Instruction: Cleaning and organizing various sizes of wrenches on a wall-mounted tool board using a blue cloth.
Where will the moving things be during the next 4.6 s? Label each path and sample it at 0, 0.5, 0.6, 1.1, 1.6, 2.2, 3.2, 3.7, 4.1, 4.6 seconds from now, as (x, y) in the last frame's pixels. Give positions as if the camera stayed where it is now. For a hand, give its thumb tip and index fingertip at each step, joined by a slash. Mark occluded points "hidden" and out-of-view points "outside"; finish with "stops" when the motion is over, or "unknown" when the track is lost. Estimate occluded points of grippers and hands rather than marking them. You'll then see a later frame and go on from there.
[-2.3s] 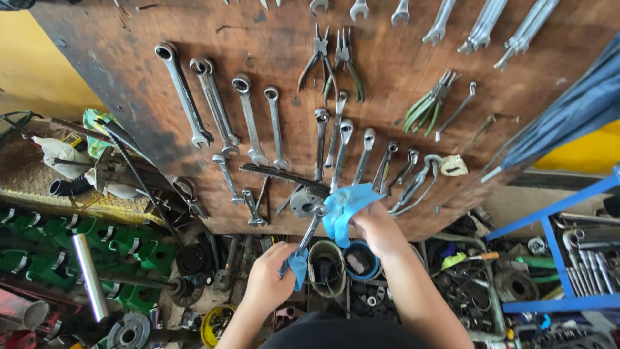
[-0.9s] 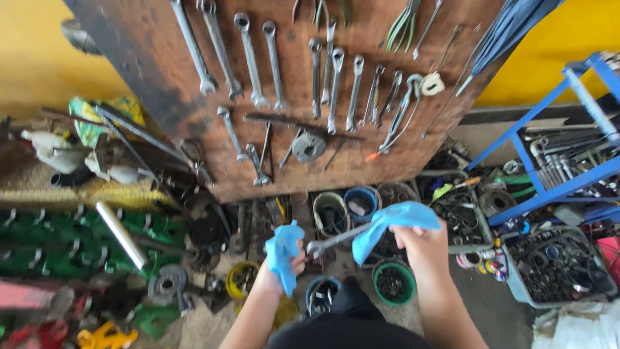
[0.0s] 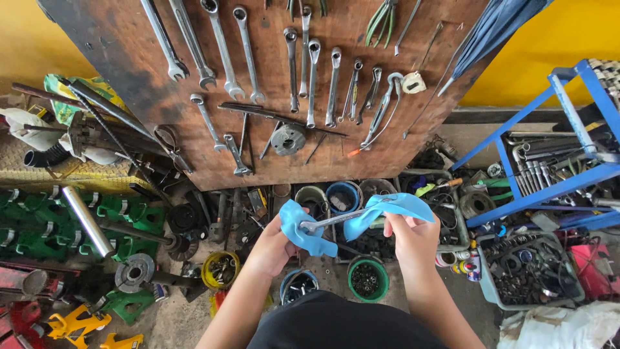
small silver combination wrench: (341, 218) (321, 226) (322, 234) (348, 240) (369, 253) (345, 263) (352, 253) (311, 248) (319, 239) (291, 254)
small blue cloth: (302, 231) (279, 212) (285, 214) (315, 243) (338, 262) (310, 253) (325, 257) (284, 241) (296, 250) (266, 244)
larger blue cloth: (387, 211) (372, 237) (366, 249) (402, 239) (417, 239) (382, 278) (394, 249) (353, 249) (356, 231) (330, 252)
left hand: (298, 222)/(305, 212) (286, 211)/(286, 205) (289, 206)/(290, 202) (311, 235)/(317, 227) (325, 255)/(341, 250) (305, 244)/(311, 241) (310, 251)/(320, 236) (267, 235)/(275, 223) (281, 244)/(291, 235) (256, 233)/(269, 230)
right hand: (387, 210)/(386, 204) (360, 239)/(352, 237) (354, 258)/(350, 250) (397, 243)/(396, 233) (406, 246)/(405, 242) (376, 284)/(375, 283) (387, 254)/(384, 250) (351, 256)/(347, 252) (352, 234)/(348, 231) (321, 269)/(318, 264)

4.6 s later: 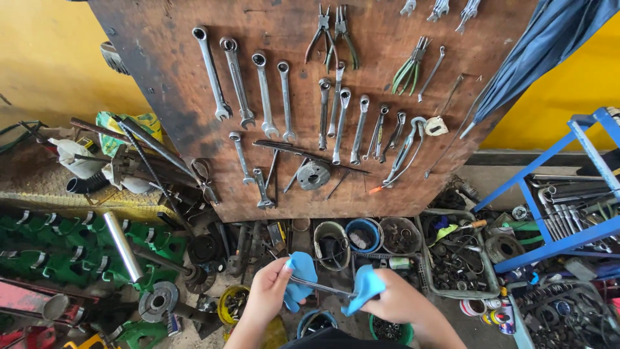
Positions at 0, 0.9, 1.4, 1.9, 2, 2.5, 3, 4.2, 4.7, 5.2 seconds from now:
small silver combination wrench: (325, 288) (324, 288) (324, 279) (341, 282) (335, 279) (344, 282) (318, 287) (334, 262) (339, 270) (355, 256)
small blue cloth: (299, 277) (299, 283) (300, 279) (325, 300) (311, 291) (328, 298) (293, 277) (297, 272) (301, 315) (317, 277)
larger blue cloth: (364, 288) (361, 296) (364, 273) (378, 264) (372, 269) (379, 267) (351, 301) (326, 274) (353, 261) (350, 263)
left hand: (290, 265)/(302, 263) (292, 270)/(302, 269) (290, 269)/(300, 265) (322, 298)/(329, 286) (308, 281)/(315, 280) (308, 284)/(320, 280) (288, 266)/(296, 269) (296, 283)/(303, 274) (299, 283)/(310, 294) (317, 277)/(320, 279)
right hand: (355, 305)/(353, 300) (355, 308)/(355, 304) (360, 276)/(358, 274) (379, 260)/(379, 263) (371, 268)/(370, 270) (377, 262)/(377, 266) (348, 307)/(350, 300) (335, 268)/(330, 258) (350, 262)/(345, 258) (345, 264)/(342, 250)

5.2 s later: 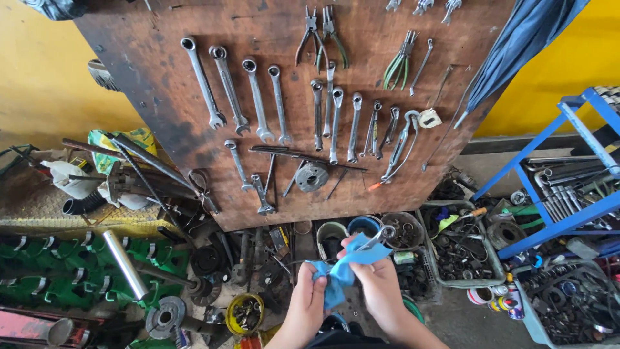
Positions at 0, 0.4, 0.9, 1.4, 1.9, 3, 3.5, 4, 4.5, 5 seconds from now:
small silver combination wrench: (358, 252) (361, 240) (354, 239) (346, 252) (343, 252) (357, 229) (356, 236) (358, 257) (358, 272) (355, 263)
small blue cloth: (323, 276) (324, 267) (312, 268) (316, 281) (312, 269) (310, 246) (314, 242) (327, 265) (330, 278) (329, 296)
larger blue cloth: (355, 260) (363, 245) (357, 246) (350, 260) (348, 260) (357, 235) (359, 241) (374, 258) (369, 277) (348, 280)
left hand: (323, 276)/(326, 278) (319, 254)/(318, 260) (318, 262)/(312, 262) (327, 290)/(318, 278) (321, 275)/(308, 270) (319, 241)/(317, 240) (308, 254)/(314, 246) (314, 276)/(328, 248) (324, 304)/(327, 288) (328, 302)/(320, 305)
right hand: (349, 261)/(345, 247) (368, 242)/(364, 234) (360, 241)/(353, 235) (354, 249)/(345, 250) (354, 247)/(344, 245) (363, 230)/(357, 224) (363, 240)/(360, 232) (362, 260)/(359, 253) (372, 271)/(364, 271) (342, 281)/(334, 277)

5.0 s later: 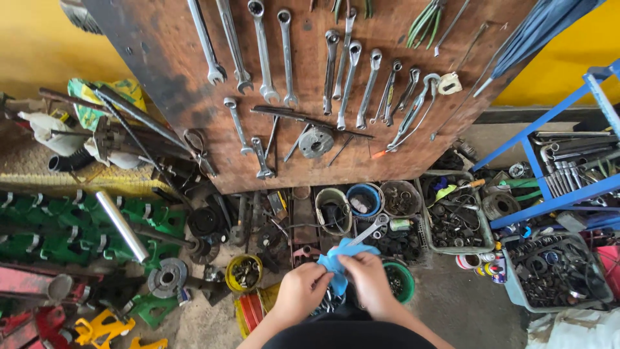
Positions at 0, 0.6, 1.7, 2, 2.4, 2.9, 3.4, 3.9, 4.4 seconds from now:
small silver combination wrench: (360, 238) (351, 231) (371, 131) (377, 104) (379, 96) (382, 77) outside outside outside
small blue cloth: (332, 271) (312, 284) (328, 143) (343, 84) outside outside (362, 11) (355, 24) outside
larger blue cloth: (351, 255) (350, 250) (376, 157) (386, 131) (388, 120) (391, 102) (385, 30) outside outside
left hand: (330, 277)/(322, 280) (303, 272)/(316, 265) (321, 130)/(329, 130) (337, 68)/(342, 67) outside outside outside (343, 16)/(345, 12) outside
right hand: (345, 256)/(336, 251) (343, 252)/(338, 250) (370, 159)/(365, 158) (378, 134)/(373, 133) (383, 121)/(377, 122) (384, 105)/(377, 108) (376, 33)/(370, 33) outside outside

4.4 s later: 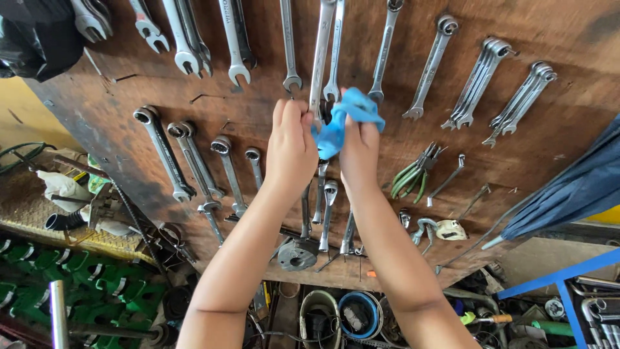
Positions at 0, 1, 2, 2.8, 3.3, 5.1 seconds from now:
silver combination wrench: (321, 56) (333, 52) (341, 56) (341, 56) hidden hidden
long silver combination wrench: (288, 41) (288, 41) (288, 41) (263, 68) (255, 217) outside
small blue cloth: (318, 136) (328, 109) (294, 122) (274, 136) (260, 305) outside
larger blue cloth: (349, 116) (353, 174) (350, 218) (400, 275) outside outside
left hand: (307, 114)/(307, 113) (321, 85)/(318, 87) (293, 79)/(288, 78) (257, 90)/(259, 96) (243, 275)/(244, 278) outside
right hand: (350, 112)/(340, 102) (359, 170)/(348, 159) (354, 214)/(345, 201) (377, 302)/(389, 233) outside unknown

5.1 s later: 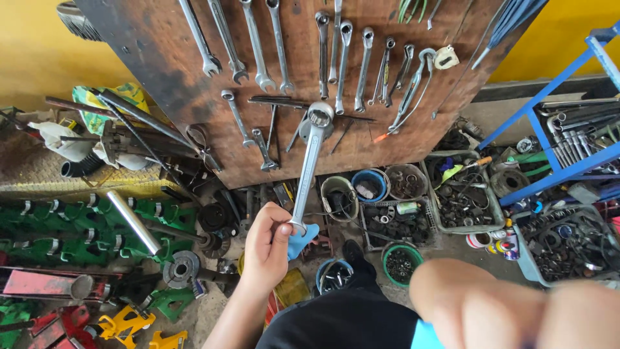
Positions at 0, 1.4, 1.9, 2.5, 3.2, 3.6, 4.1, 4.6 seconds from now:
long silver combination wrench: (309, 167) (360, 197) (366, 200) (368, 197) (375, 199) (370, 208) (374, 199) (381, 192)
small blue cloth: (302, 239) (326, 248) (326, 239) (313, 233) (318, 202) (318, 195) (325, 191) (333, 202)
larger blue cloth: (426, 336) (398, 202) (419, 177) (413, 188) (413, 206) (408, 213) (409, 206) (411, 196)
left hand: (289, 222)/(291, 224) (323, 233)/(322, 231) (326, 227)/(324, 225) (316, 216)/(316, 212) (314, 206)/(306, 194) (312, 202)/(308, 192) (308, 197)/(309, 194) (316, 201)/(318, 199)
right hand: (590, 327)/outside (402, 201)/(395, 192) (417, 185)/(406, 177) (404, 191)/(403, 184) (417, 195)/(415, 196) (409, 203)/(407, 204) (411, 201)/(408, 200) (412, 197)/(410, 191)

